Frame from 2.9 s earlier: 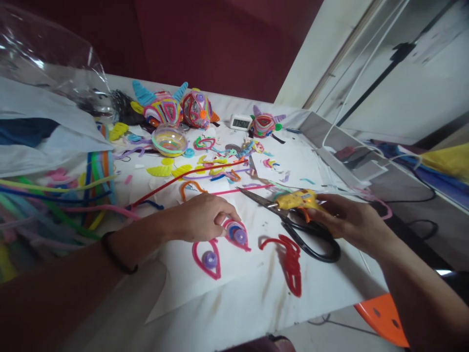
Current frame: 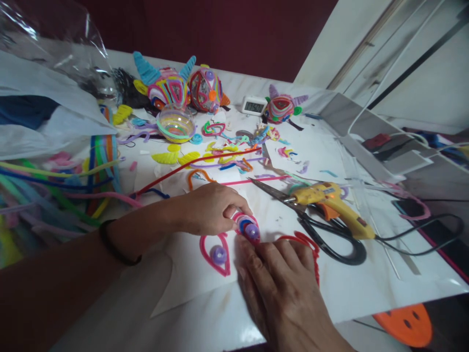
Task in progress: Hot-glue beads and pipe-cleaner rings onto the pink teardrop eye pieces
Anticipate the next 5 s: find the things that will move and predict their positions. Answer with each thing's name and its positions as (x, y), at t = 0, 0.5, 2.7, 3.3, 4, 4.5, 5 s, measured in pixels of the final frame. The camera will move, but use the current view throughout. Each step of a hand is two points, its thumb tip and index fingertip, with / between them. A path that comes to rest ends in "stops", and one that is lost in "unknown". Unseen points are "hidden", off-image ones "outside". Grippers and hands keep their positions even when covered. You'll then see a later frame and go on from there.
yellow hot glue gun: (329, 198) (329, 198) (344, 199) (309, 217) (301, 218) (297, 213) (302, 210)
left hand: (231, 223)/(251, 219) (232, 221)/(251, 220) (231, 221)/(252, 220) (228, 222)/(247, 220) (228, 222)/(246, 221) (228, 223)/(247, 220) (227, 220)/(239, 223)
right hand: (245, 264)/(237, 238) (242, 262)/(236, 239) (361, 223)/(350, 220) (324, 246)/(321, 224) (317, 245)/(317, 222) (311, 236)/(310, 221) unknown

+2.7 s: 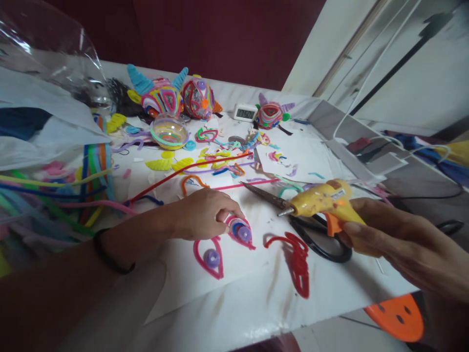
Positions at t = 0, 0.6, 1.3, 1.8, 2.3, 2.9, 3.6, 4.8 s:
yellow hot glue gun: (328, 200) (296, 219) (289, 220) (285, 215) (290, 212) (296, 208) (296, 211) (303, 216)
left hand: (224, 225)/(245, 223) (222, 226)/(240, 224) (221, 226)/(239, 225) (221, 227)/(240, 223) (220, 225)/(232, 227) (222, 225)/(243, 221) stops
right hand: (342, 223)/(334, 220) (310, 245)/(307, 225) (304, 245)/(304, 224) (299, 237)/(298, 222) unknown

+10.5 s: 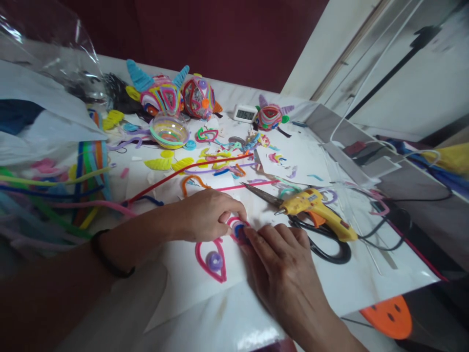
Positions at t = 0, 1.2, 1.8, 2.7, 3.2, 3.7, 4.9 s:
right hand: (246, 243)/(241, 230) (246, 241)/(245, 233) (247, 246)/(246, 235) (234, 257)/(235, 226) (231, 257)/(234, 227) (326, 222)/(325, 207) (321, 222)/(320, 220)

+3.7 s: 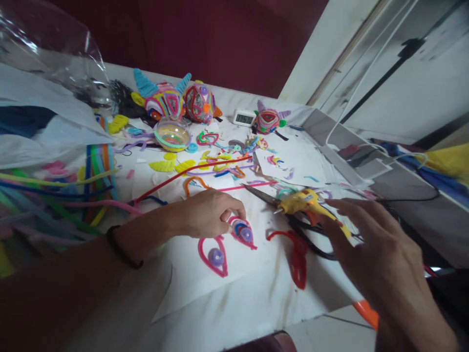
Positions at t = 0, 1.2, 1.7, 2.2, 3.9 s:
yellow hot glue gun: (309, 204) (313, 200) (302, 201) (291, 201) (279, 198)
right hand: (320, 219)/(320, 206) (315, 219)/(315, 218) unknown

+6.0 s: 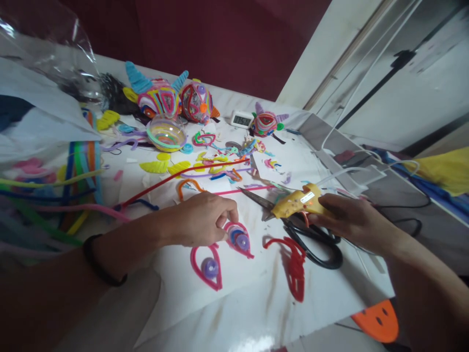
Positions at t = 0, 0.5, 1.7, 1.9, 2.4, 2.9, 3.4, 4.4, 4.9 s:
right hand: (307, 214)/(326, 221) (266, 260)/(249, 242) (244, 253)/(234, 232) (244, 253)/(233, 231) (249, 254)/(236, 233) (245, 252)/(237, 233) (248, 253)/(237, 236) (242, 253)/(231, 233) (244, 253)/(231, 232)

